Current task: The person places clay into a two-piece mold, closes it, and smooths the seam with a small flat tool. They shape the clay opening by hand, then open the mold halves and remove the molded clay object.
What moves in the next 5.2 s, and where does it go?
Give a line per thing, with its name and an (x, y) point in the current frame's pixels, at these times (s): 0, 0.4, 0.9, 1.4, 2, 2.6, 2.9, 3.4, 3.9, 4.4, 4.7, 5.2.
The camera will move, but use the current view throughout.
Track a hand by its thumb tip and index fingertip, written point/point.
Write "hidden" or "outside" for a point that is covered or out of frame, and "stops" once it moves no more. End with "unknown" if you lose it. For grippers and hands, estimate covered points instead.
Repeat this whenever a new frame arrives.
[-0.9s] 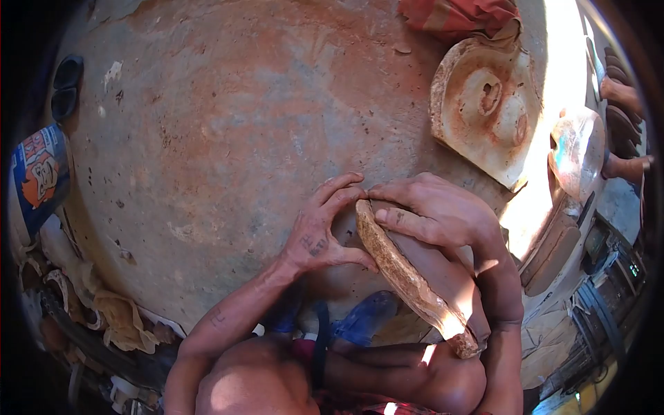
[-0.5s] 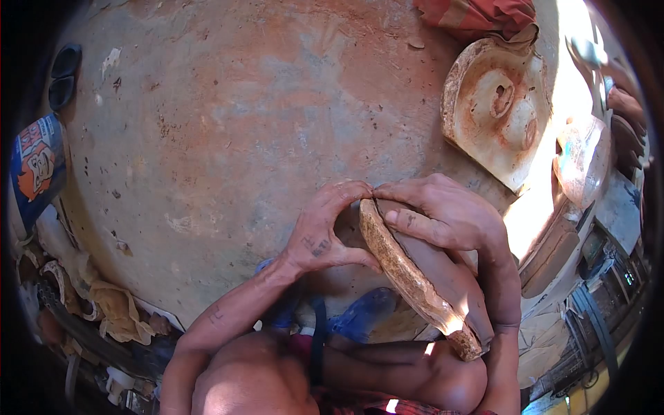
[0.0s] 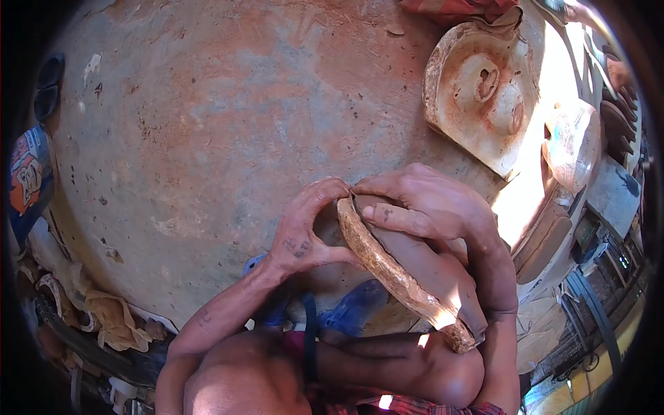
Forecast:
orange-stained plaster mold half: (396, 278) (390, 285) (376, 286) (356, 293) (343, 263) (352, 235) (343, 239) (229, 239) (207, 260) (216, 241) (218, 218) (196, 187)
molded clay vessel with spout: (425, 265) (420, 266) (416, 270) (413, 276) (427, 261) stops
left hand: (356, 250)/(349, 193) (353, 265)/(341, 207) (351, 267)/(341, 215) (343, 266)/(335, 225) (349, 262)/(345, 208) (342, 253)/(333, 199) (329, 276)/(322, 223) (258, 308)/(246, 264) outside outside outside/(330, 400) (395, 306)/(466, 271)
right hand: (367, 213)/(362, 196) (363, 216)/(364, 196) (363, 220)/(365, 200) (365, 225)/(363, 204) (509, 215)/(501, 186) (422, 290)/(461, 262) (411, 302)/(437, 276) (415, 336)/(449, 310) (447, 338)/(503, 336) (438, 328)/(510, 324) (439, 335)/(517, 332) (443, 304)/(493, 284)

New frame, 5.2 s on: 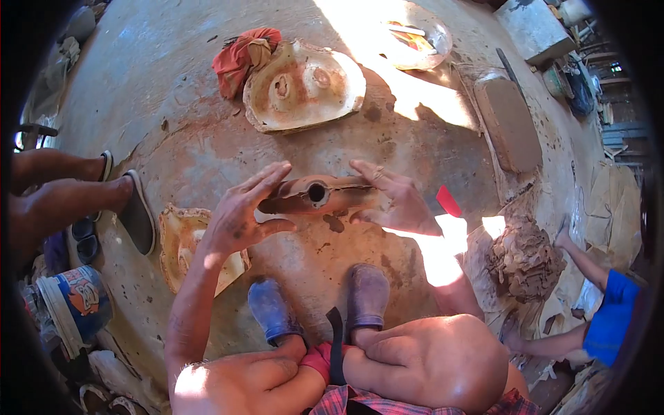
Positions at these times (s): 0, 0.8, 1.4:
molded clay vessel with spout: (317, 196) (317, 196) (322, 214)
left hand: (290, 230)/(288, 164) (254, 200)/(250, 165) (256, 164)/(261, 187)
right hand: (356, 215)/(355, 159) (384, 178)/(382, 157) (373, 163)/(361, 185)

